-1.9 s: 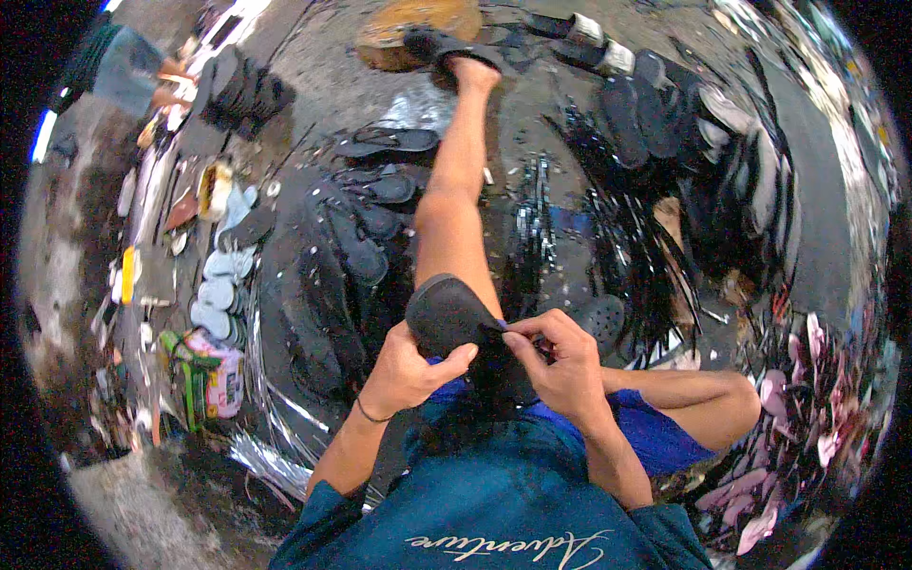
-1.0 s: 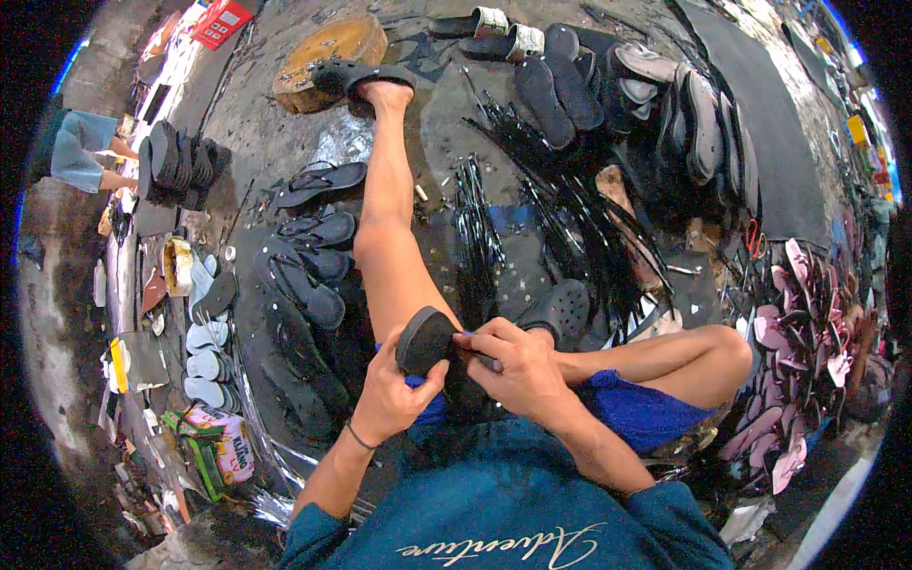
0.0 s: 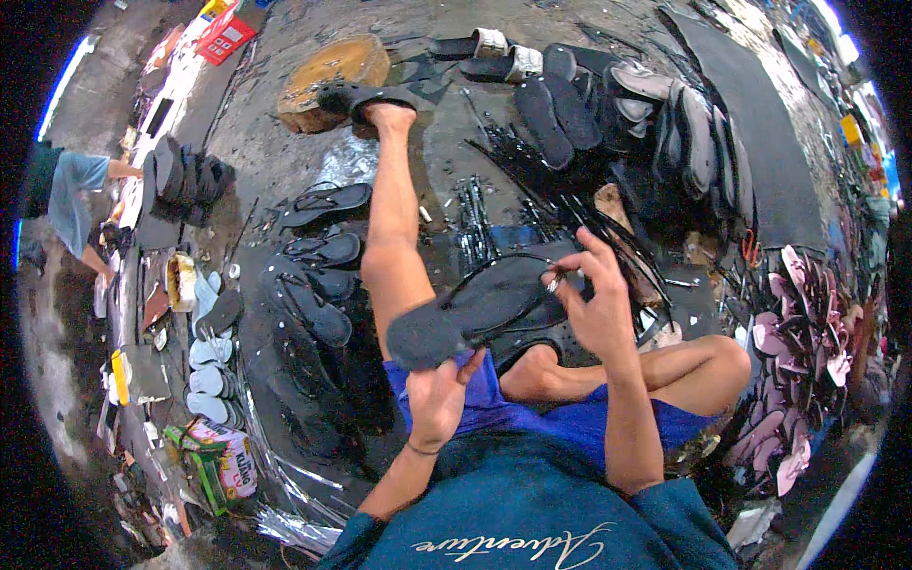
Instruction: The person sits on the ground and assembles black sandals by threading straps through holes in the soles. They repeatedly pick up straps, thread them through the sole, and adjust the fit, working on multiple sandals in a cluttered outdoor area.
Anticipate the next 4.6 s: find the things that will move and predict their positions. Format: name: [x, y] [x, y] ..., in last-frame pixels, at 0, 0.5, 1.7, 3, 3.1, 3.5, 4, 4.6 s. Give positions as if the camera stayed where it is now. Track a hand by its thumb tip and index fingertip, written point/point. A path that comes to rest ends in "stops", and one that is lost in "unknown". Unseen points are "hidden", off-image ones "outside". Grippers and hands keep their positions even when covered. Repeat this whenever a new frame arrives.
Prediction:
black sandal sole: [482, 306] [515, 331] [319, 230] stops
glossy black sandal strap: [510, 282] [543, 294] hidden hidden hidden hidden hidden hidden
black sandal sole: [573, 113] [573, 113] [407, 334] [432, 375] [432, 375] [432, 375] [425, 368] [471, 383]
glossy black sandal strap: hidden hidden hidden [505, 300] [511, 305] [501, 292] [481, 340] [506, 378]
left hand: [435, 357]/[441, 329] [471, 375]/[496, 363] [379, 314]/[342, 286] [492, 238]/[484, 217] [496, 240]/[491, 222] [497, 282]/[487, 270] [417, 350]/[384, 322] [474, 402]/[460, 387]
right hand: [558, 285]/[564, 263] [565, 279]/[555, 272] [511, 243]/[522, 236] [517, 296]/[508, 291] [520, 300]/[510, 296] [504, 305]/[508, 280] [468, 348]/[473, 334] [486, 385]/[503, 375]

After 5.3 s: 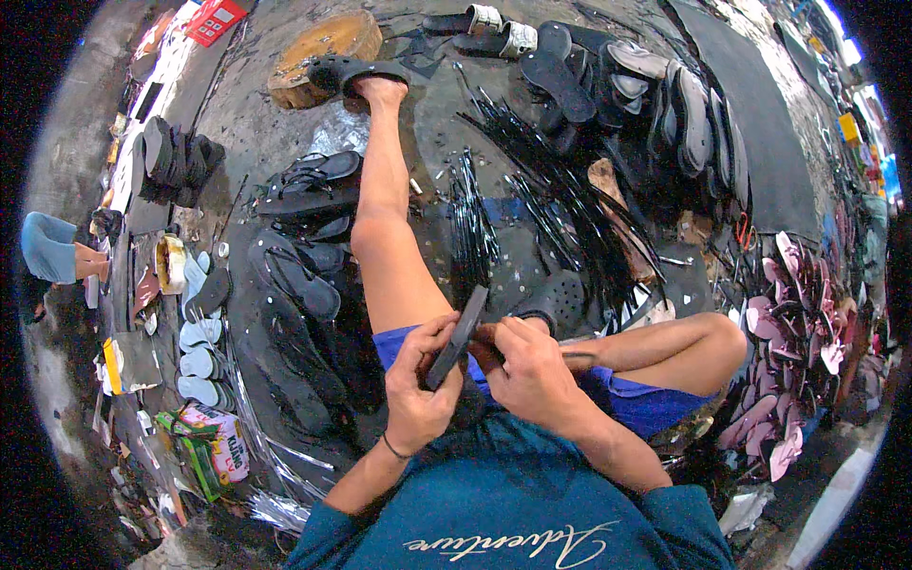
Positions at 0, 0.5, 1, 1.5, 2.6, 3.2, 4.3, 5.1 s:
black sandal sole: [457, 346] [518, 383] [487, 303] [441, 263] [459, 264] [419, 285] [457, 348] [528, 324]
glossy black sandal strap: [487, 342] [559, 379] [515, 281] [472, 229] [504, 225] [464, 323] [499, 345] [550, 285]
left hand: [457, 362]/[452, 342] [514, 407]/[500, 388] [493, 370]/[466, 346] [463, 320]/[440, 276] [466, 327]/[455, 291] [351, 325]/[346, 299] [465, 362]/[465, 323] [472, 368]/[489, 357]
right hand: [484, 356]/[483, 341] [538, 394]/[533, 364] [527, 292]/[527, 280] [504, 327]/[508, 318] [500, 320]/[506, 282] [601, 243]/[589, 227] [484, 351]/[497, 342] [574, 262]/[571, 244]

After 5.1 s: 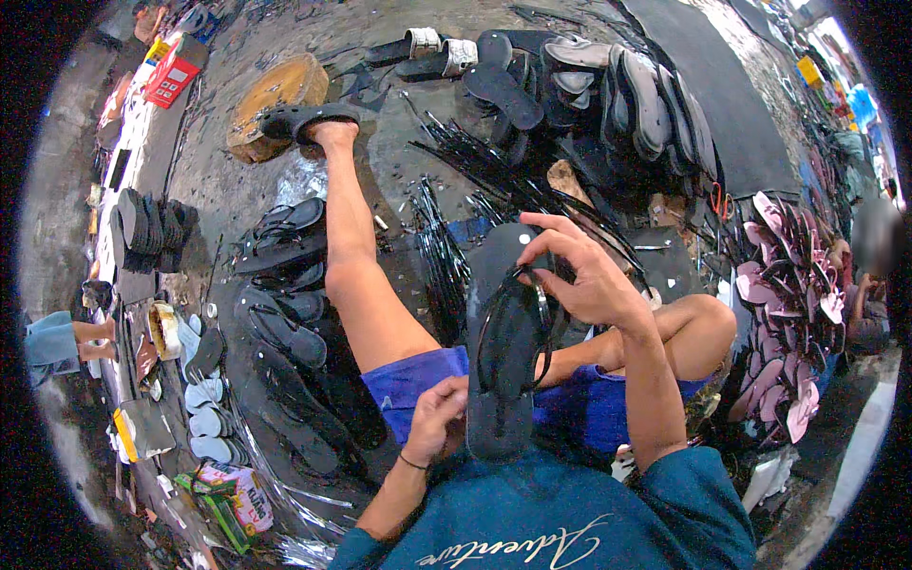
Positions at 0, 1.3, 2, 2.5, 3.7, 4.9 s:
black sandal sole: [504, 342] [270, 397] hidden hidden hidden hidden
black sandal sole: hidden hidden [372, 319] [405, 390] [405, 390] [419, 348]
glossy black sandal strap: hidden hidden hidden [386, 284] [411, 293] [459, 345]
left hand: [456, 394]/[472, 380] [275, 409]/[241, 404] [367, 316]/[335, 292] [350, 261]/[341, 244] [390, 279]/[380, 254] [421, 373]/[391, 342]
right hand: [537, 274]/[529, 258] [552, 131]/[557, 110] [477, 258]/[486, 237] [433, 289]/[433, 288] [425, 303]/[423, 296] [436, 352]/[439, 336]

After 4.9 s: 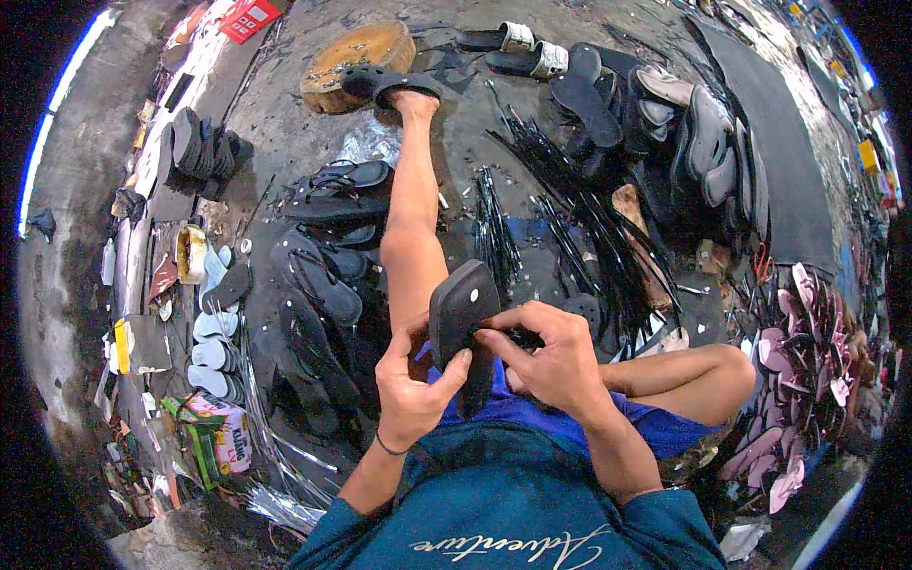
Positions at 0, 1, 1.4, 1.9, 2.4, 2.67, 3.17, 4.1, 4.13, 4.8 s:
black sandal sole: [465, 331] [491, 335] [499, 341] [551, 367] [524, 301] [524, 305] [458, 291] [459, 255] [458, 255] [469, 257]
glossy black sandal strap: [510, 336] [516, 349] [524, 361] [583, 379] [551, 296] [558, 287] [546, 281] [516, 233] stops
left hand: [465, 355]/[443, 318] [477, 366]/[477, 332] [482, 368]/[484, 338] [512, 388]/[528, 355] [506, 358]/[496, 323] [495, 369]/[490, 336] [420, 371]/[422, 325] [487, 335]/[481, 308] [487, 336]/[481, 309] [490, 327]/[485, 299]
right hand: [486, 338]/[493, 323] [497, 353]/[508, 336] [506, 357]/[509, 345] [556, 391]/[556, 369] [555, 311]/[558, 300] [564, 294]/[570, 286] [573, 298]/[571, 294] [520, 326]/[532, 312] stops

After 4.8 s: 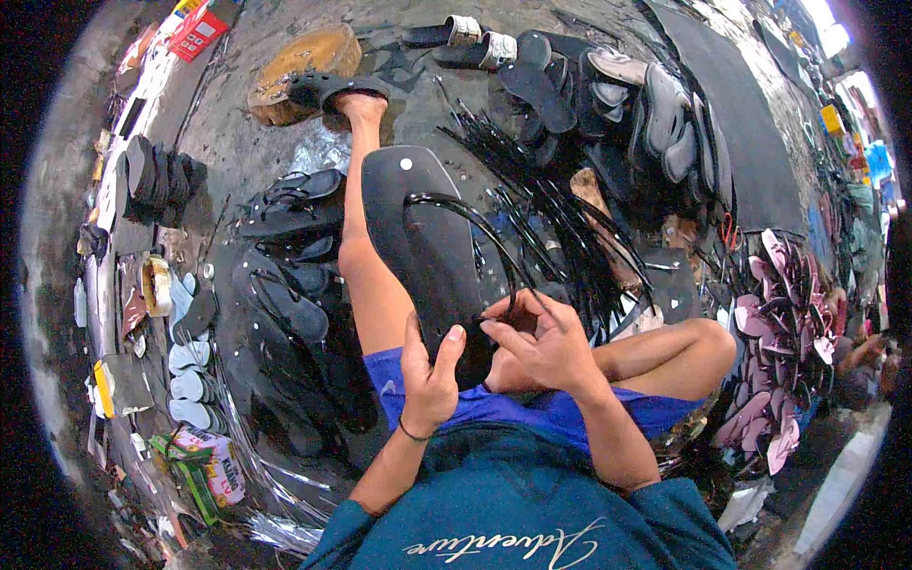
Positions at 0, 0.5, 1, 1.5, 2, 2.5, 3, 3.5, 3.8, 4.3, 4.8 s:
black sandal sole: [428, 259] [444, 250] [432, 259] [424, 281] [409, 308] [389, 318] [398, 265] [411, 272] [418, 271] [420, 273] [427, 282]
glossy black sandal strap: [476, 225] [501, 224] [478, 220] [486, 253] [451, 320] [429, 318] [457, 245] [463, 251] [476, 249] [478, 249] [481, 258]
left hand: [456, 329]/[449, 301] [464, 331]/[456, 307] [455, 331]/[449, 306] [420, 354]/[433, 336] [410, 350]/[411, 335] [426, 381]/[402, 343] [455, 351]/[425, 308] [454, 351]/[444, 319] [460, 354]/[449, 324] stops
right hand: [487, 326]/[494, 314] [487, 326]/[493, 313] [494, 324]/[503, 316] [470, 360]/[479, 342] [451, 360]/[451, 345] [437, 367]/[438, 356] [480, 335]/[490, 324] [470, 343]/[476, 328] [479, 345]/[482, 333] [478, 346]/[486, 335] [473, 347]/[478, 333]

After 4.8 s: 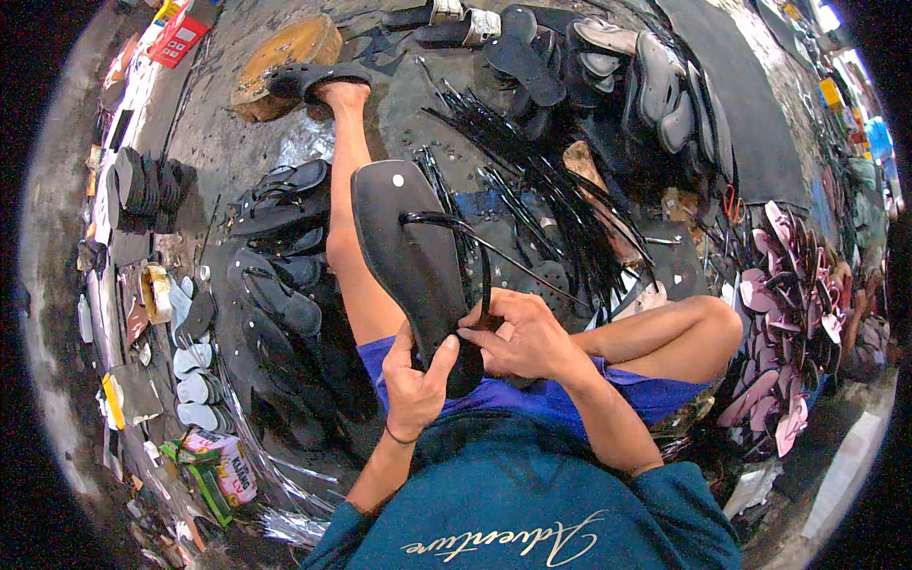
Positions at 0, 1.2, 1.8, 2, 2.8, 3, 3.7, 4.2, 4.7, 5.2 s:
black sandal sole: [413, 268] [445, 286] [418, 345] [426, 350] [446, 347] [443, 340] [500, 317] [442, 266] [428, 259] [279, 331]
glossy black sandal strap: [467, 239] [505, 271] [468, 341] [476, 348] [481, 351] [477, 339] [525, 281] [455, 236] [429, 235] hidden
left hand: [450, 340]/[440, 314] [436, 367]/[418, 317] [427, 355]/[425, 341] [436, 360]/[431, 343] [448, 365]/[438, 322] [447, 364]/[436, 319] [454, 372]/[470, 361] [476, 312]/[456, 277] [453, 294]/[429, 257] [260, 345]/[223, 332]
right hand: [464, 333]/[468, 318] [505, 274]/[506, 248] [460, 344]/[461, 335] [461, 351]/[466, 340] [467, 351]/[470, 335] [471, 357]/[470, 332] [513, 260]/[515, 234] [502, 251]/[505, 207] [473, 303]/[465, 295] [631, 96]/[659, 91]

